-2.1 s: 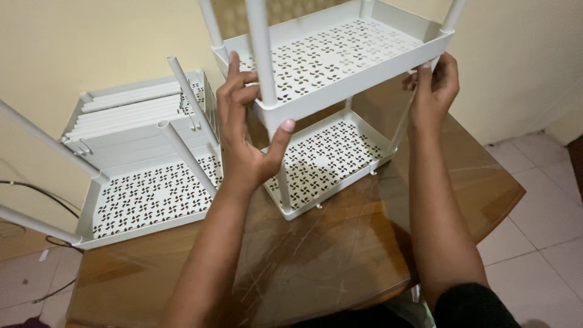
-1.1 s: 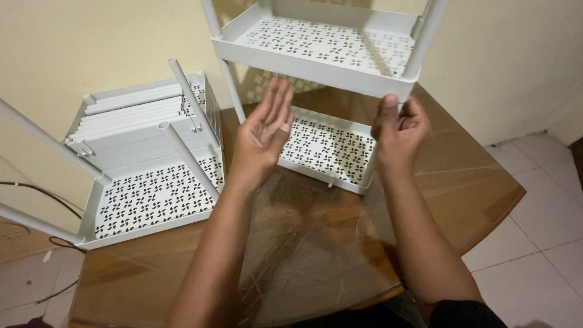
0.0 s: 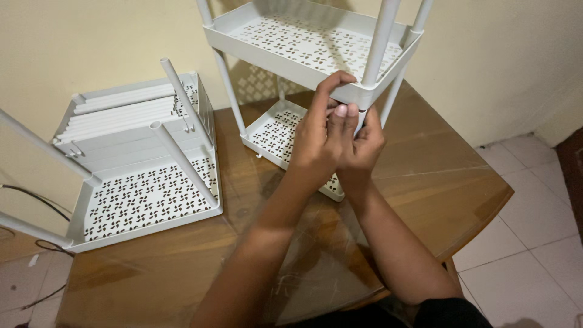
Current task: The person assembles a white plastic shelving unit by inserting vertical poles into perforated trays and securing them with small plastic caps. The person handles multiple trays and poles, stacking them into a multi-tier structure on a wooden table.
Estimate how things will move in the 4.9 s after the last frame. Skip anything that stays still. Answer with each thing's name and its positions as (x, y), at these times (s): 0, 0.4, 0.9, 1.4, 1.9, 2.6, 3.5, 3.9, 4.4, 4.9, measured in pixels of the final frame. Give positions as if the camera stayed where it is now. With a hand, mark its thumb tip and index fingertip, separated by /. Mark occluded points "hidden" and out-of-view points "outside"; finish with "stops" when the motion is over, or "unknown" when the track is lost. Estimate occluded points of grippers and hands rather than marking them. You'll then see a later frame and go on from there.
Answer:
white perforated tray with four poles: (282, 138) (281, 138) (340, 161) (311, 160) (318, 167) (311, 170) (310, 171) (310, 170) (301, 171) (298, 176)
white two-tier shelf section: (312, 41) (310, 42) (318, 43) (312, 52) (293, 54) (293, 57) (293, 56) (294, 54) (287, 65) (285, 64)
left hand: (348, 102)/(350, 79) (371, 127)/(345, 78) (348, 132)/(332, 79) (301, 115)/(240, 67) (316, 124)/(322, 98) (314, 120)/(324, 98) (314, 118)/(326, 99) (309, 119)/(323, 97) (308, 118)/(318, 88) (287, 117)/(305, 88)
right hand: (350, 107)/(340, 102) (385, 110)/(372, 114) (400, 85)/(411, 66) (374, 99)/(369, 100) (339, 121)/(337, 119) (327, 126)/(328, 124) (328, 125)/(329, 120) (330, 124)/(330, 125) (368, 127)/(326, 133) (349, 146)/(316, 145)

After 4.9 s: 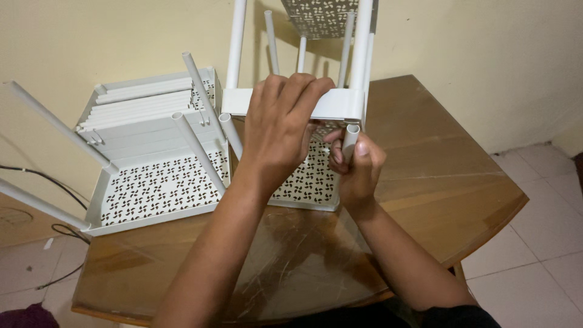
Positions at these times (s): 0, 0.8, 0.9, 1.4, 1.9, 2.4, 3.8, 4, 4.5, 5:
white perforated tray with four poles: (312, 170) (317, 166) (325, 164) (366, 151) (383, 134) (374, 128) (393, 124) (393, 124) (389, 124) (391, 113)
white two-tier shelf section: (305, 59) (307, 62) (305, 60) (289, 60) (282, 85) (283, 95) (288, 94) (284, 95) (287, 97) (285, 106)
left hand: (305, 112)/(324, 83) (282, 117)/(317, 82) (277, 117)/(314, 81) (274, 105)/(303, 95) (278, 135)/(303, 119) (307, 152)/(313, 139) (325, 188)/(319, 175) (319, 187)/(316, 179) (321, 199)/(319, 189) (316, 197)/(317, 189)
right hand: (365, 143)/(331, 141) (381, 117)/(365, 131) (393, 111)/(376, 127) (465, 91)/(442, 107) (481, 106)/(504, 100) (398, 107)/(392, 104) (339, 134)/(336, 130) (355, 130)/(352, 134) (419, 104)/(424, 100) (361, 139)/(376, 141)

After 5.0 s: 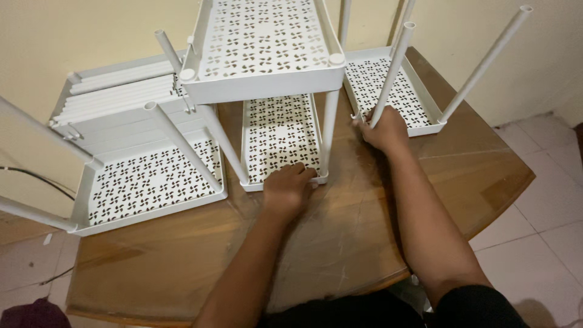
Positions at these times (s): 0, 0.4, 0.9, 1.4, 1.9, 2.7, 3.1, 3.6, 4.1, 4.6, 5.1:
white perforated tray with four poles: (387, 91) (401, 83) (413, 78) (404, 84) stops
white two-tier shelf section: (273, 89) (272, 90) (270, 92) (272, 91) (271, 88) (275, 89) (275, 89) (272, 92) (283, 91) (292, 82) (299, 81)
left hand: (311, 185)/(312, 176) (315, 186)/(313, 178) (315, 187)/(310, 178) (315, 189)/(305, 180) (316, 192)/(308, 181) (306, 155)/(308, 134) (333, 128)/(327, 119) (323, 120)/(336, 119) (315, 124)/(327, 124) (305, 121)/(315, 118) (303, 127)/(307, 137)
right hand: (356, 121)/(372, 122) (381, 121)/(393, 114) (395, 114)/(415, 101) (387, 94)/(393, 98) (325, 100)/(315, 99) (324, 118)/(319, 112) (323, 121)/(315, 126) (339, 104)/(334, 88) (295, 85)/(295, 98) (277, 86)/(295, 103) (269, 86)/(289, 111)

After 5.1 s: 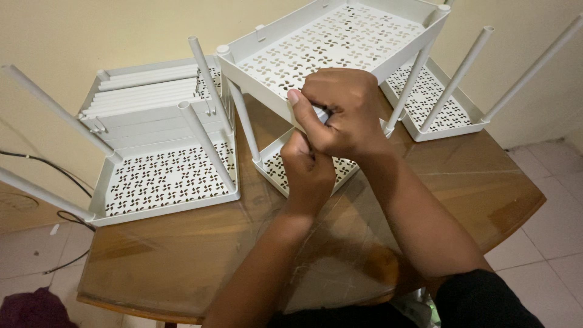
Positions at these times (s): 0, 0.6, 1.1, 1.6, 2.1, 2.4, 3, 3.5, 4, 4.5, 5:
white two-tier shelf section: (323, 89) (322, 92) (322, 96) (321, 94) (319, 93) (309, 93) (315, 98) stops
left hand: (323, 134)/(326, 143) (325, 133)/(327, 145) (321, 134)/(329, 140) (284, 129)/(278, 110) (309, 120)/(324, 107) (343, 114)/(365, 95) (363, 113)/(390, 91) (356, 112)/(385, 91) stops
right hand: (296, 93)/(313, 117) (306, 88)/(318, 115) (328, 78)/(318, 102) (345, 131)/(318, 136) (332, 137)/(330, 131) (358, 125)/(361, 113) (374, 118)/(377, 105) (372, 122)/(368, 126) (368, 118)/(369, 108) (371, 118)/(370, 117) (378, 123)/(367, 127)

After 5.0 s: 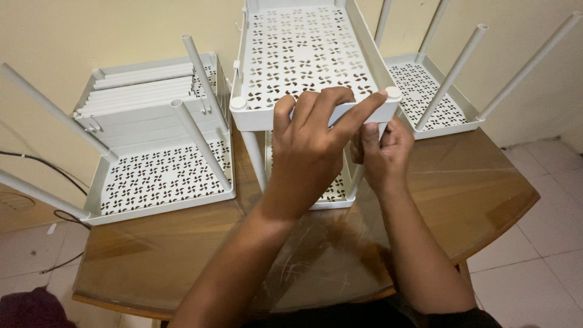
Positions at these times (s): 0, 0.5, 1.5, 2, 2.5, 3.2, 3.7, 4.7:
white two-tier shelf section: (307, 97) (303, 96) (321, 93) (324, 89) (324, 91) (328, 89) (321, 92) (313, 94)
left hand: (349, 109)/(381, 89) (362, 114)/(381, 89) (286, 134)/(291, 124) (298, 129)/(309, 123) (300, 121)/(307, 116) (294, 139)/(309, 132) (263, 129)/(235, 111) (240, 118)/(245, 109)
right hand: (372, 123)/(362, 127) (373, 131)/(358, 141) (389, 118)/(394, 114) (271, 97)/(294, 97) (263, 86)/(286, 92) (315, 94)/(324, 107) (407, 88)/(416, 94) (396, 66)/(376, 46)

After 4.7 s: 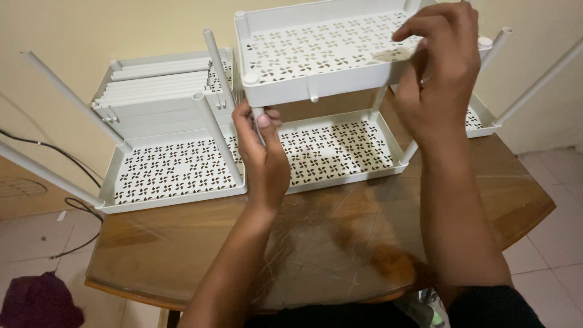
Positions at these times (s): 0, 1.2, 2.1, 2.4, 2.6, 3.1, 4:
left hand: (264, 112)/(268, 104) (287, 127)/(298, 121) (296, 128)/(291, 112) (294, 125)/(294, 118) (289, 126)/(292, 117) (285, 124)/(287, 117) (300, 143)/(312, 143)
right hand: (424, 65)/(407, 44) (257, 95)/(268, 100) (255, 93)/(268, 102) (257, 95)/(268, 102) (256, 94)/(266, 99) (252, 93)/(264, 100) (281, 103)/(294, 113)

